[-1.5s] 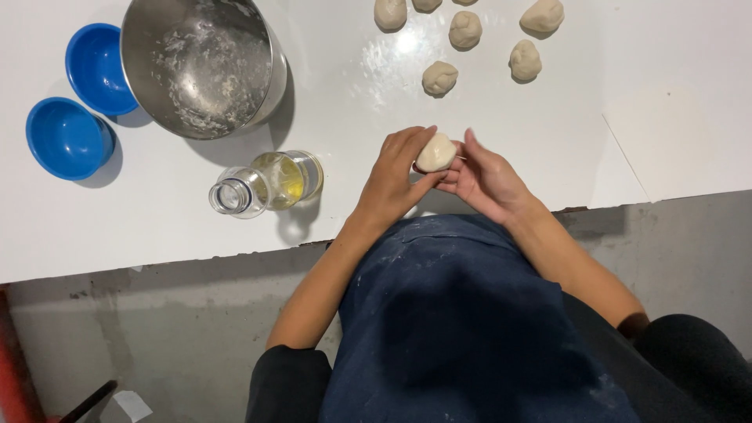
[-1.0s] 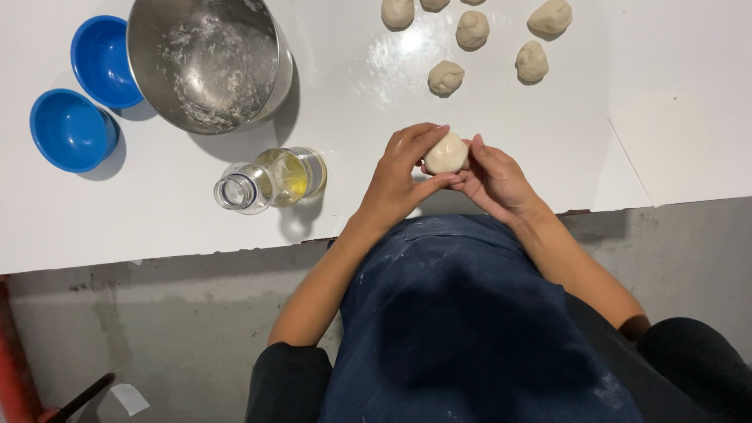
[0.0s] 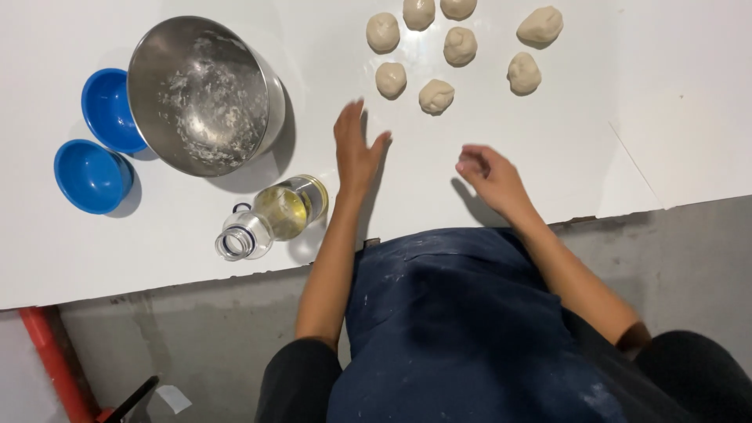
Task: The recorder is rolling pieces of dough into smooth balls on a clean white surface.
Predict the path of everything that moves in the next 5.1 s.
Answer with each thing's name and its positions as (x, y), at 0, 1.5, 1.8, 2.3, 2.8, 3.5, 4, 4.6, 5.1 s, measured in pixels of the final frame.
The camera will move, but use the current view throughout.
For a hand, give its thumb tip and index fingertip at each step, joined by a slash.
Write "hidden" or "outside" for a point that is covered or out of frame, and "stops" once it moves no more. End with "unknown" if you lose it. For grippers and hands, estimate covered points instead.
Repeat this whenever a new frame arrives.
pale dough ball: (436, 96) (436, 96) (436, 96) (440, 130) (451, 145) hidden hidden (431, 145) (431, 157)
left hand: (388, 138)/(360, 102) (396, 100)/(384, 47) (393, 101)/(381, 55) (390, 182)/(385, 171) (454, 155)/(446, 128) (403, 154)/(406, 144) (392, 158)/(400, 155) (424, 137)/(419, 116) (428, 151)/(432, 140)
right hand: (457, 166)/(461, 152) (412, 65)/(404, 56) (435, 84)/(423, 58) (438, 141)/(438, 121) (462, 152)/(464, 129) (406, 159)/(396, 128) (402, 140)/(388, 101) (444, 147)/(445, 116) (440, 154)/(435, 137)

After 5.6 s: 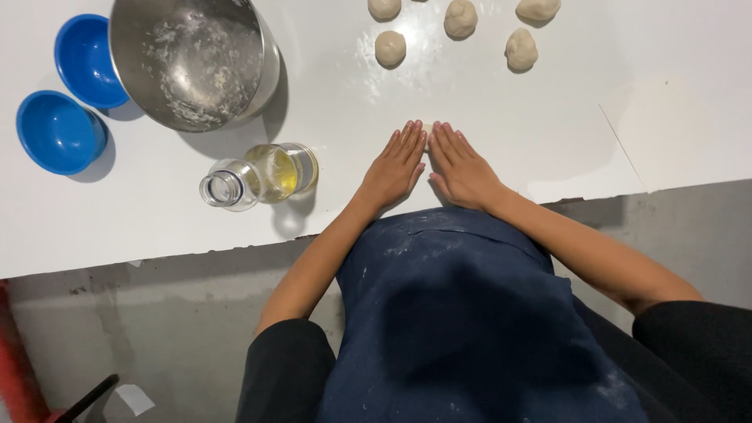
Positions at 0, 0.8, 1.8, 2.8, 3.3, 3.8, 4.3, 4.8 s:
pale dough ball: (428, 139) (435, 123) (424, 133) (449, 122) (439, 131) (435, 139) (438, 137) (432, 133)
left hand: (424, 166)/(425, 133) (428, 116)/(429, 101) (422, 158)/(422, 128) (445, 135)/(436, 122) (434, 127)/(436, 105) (427, 177)/(433, 151) (424, 141)/(424, 132) (436, 163)/(440, 126)
right hand: (432, 175)/(433, 135) (460, 101)/(455, 88) (421, 175)/(428, 131) (451, 121)/(446, 99) (441, 122)/(443, 111) (437, 185)/(437, 148) (457, 127)/(460, 107) (430, 161)/(443, 116)

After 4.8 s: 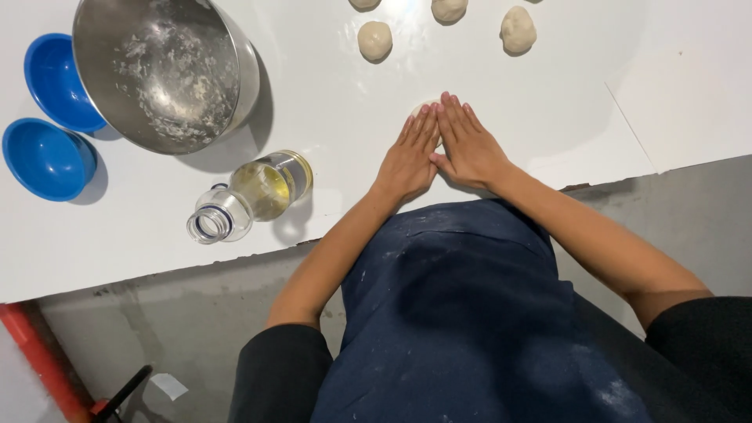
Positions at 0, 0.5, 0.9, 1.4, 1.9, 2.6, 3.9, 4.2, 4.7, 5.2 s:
pale dough ball: (430, 122) (442, 115) (438, 148) (437, 129) (419, 142) hidden hidden hidden hidden hidden
left hand: (437, 154)/(438, 114) (434, 110)/(434, 85) (427, 158)/(436, 132) (438, 162)/(434, 124) (402, 143)/(399, 126) (371, 141)/(374, 136) (347, 153)/(358, 149) (354, 172)/(363, 170) (356, 191)/(365, 190) (363, 199)/(371, 196)
right hand: (430, 153)/(441, 103) (450, 111)/(450, 88) (445, 170)/(442, 136) (429, 181)/(442, 122) (408, 148)/(401, 113) (409, 142)/(392, 115) (398, 149)/(380, 127) (399, 134)/(391, 105) (396, 147)/(379, 131) (384, 131)/(371, 106)

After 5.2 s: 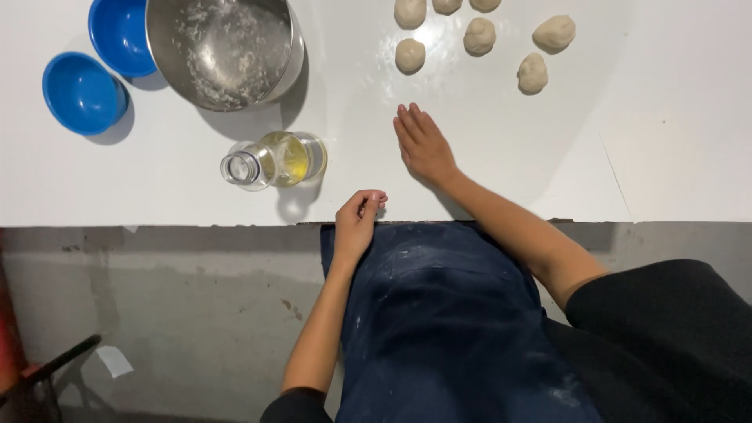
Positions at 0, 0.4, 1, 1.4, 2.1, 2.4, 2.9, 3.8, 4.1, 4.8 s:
pale dough ball: hidden (425, 146) (423, 153) (423, 158) (423, 158) (423, 158) (420, 154) (439, 155) (474, 150) (466, 147)
left hand: (377, 196)/(383, 196) (362, 189)/(371, 189) (360, 189)/(369, 189) (353, 186)/(363, 185) (360, 181)/(368, 180) (399, 184)/(389, 164) (425, 173)/(418, 135) (443, 180)/(439, 140) (467, 176)/(455, 127) (444, 153)/(441, 139)
right hand: (402, 142)/(396, 117) (425, 145)/(419, 127) (403, 157)/(400, 125) (449, 131)/(446, 110) (404, 163)/(388, 137) (486, 142)/(473, 129) (433, 163)/(428, 155) (455, 143)/(435, 154) (488, 141)/(463, 140) (486, 145)/(468, 139)

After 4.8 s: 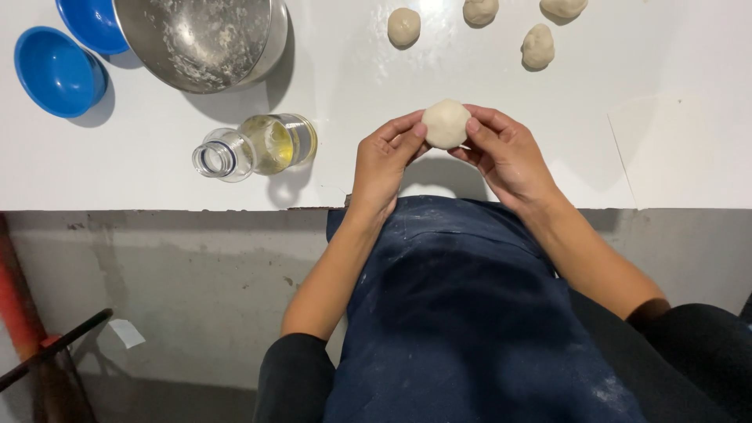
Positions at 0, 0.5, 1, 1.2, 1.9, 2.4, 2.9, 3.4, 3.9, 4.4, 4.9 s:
pale dough ball: (447, 123) (412, 85) (352, 35) (360, 31) (373, 20) stops
pale dough ball: outside outside outside outside (444, 83) (443, 90) (443, 96) (442, 101) (445, 111) (445, 104) (436, 113)
left hand: (426, 128)/(426, 112) (392, 94)/(400, 88) (351, 38)/(347, 32) (365, 30)/(358, 5) (447, 107)/(441, 72) (420, 119)/(424, 110) (403, 129)/(407, 124) (435, 107)/(435, 81) (434, 144)/(438, 112) (432, 148)/(434, 112) (413, 133)/(413, 117)
right hand: (473, 119)/(456, 112) (442, 83)/(425, 85) (379, 48)/(375, 41) (421, 88)/(414, 86) (453, 90)/(450, 78) (423, 112)/(435, 73) (429, 75)/(435, 37) (449, 105)/(451, 84) (451, 144)/(447, 116) (432, 152)/(443, 110) (445, 130)/(448, 99)

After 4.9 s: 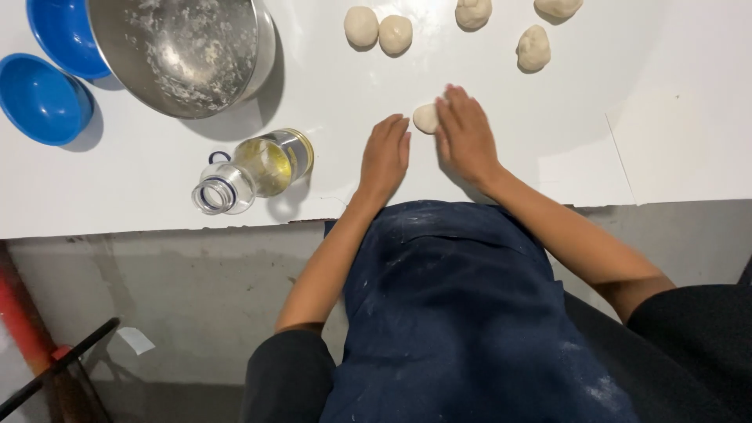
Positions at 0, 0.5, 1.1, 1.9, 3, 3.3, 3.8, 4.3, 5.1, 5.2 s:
pale dough ball: (429, 118) (440, 130) (432, 132) hidden (429, 127) (428, 140) (425, 145) (429, 136) (434, 122) (433, 124)
left hand: (407, 135)/(406, 119) (437, 140)/(435, 118) (429, 134)/(432, 106) (393, 159)/(396, 142) (428, 135)/(426, 113) (415, 149)/(427, 132) (405, 171)/(418, 135) (370, 161)/(367, 137) (428, 127)/(419, 102) (427, 118)/(422, 92)
right hand: (440, 130)/(441, 99) (442, 139)/(448, 123) (442, 131)/(431, 109) (408, 139)/(419, 99) (435, 133)/(434, 110) (448, 157)/(432, 137) (438, 148)/(435, 123) (395, 107)/(400, 61) (440, 132)/(445, 112) (440, 133)/(447, 125)

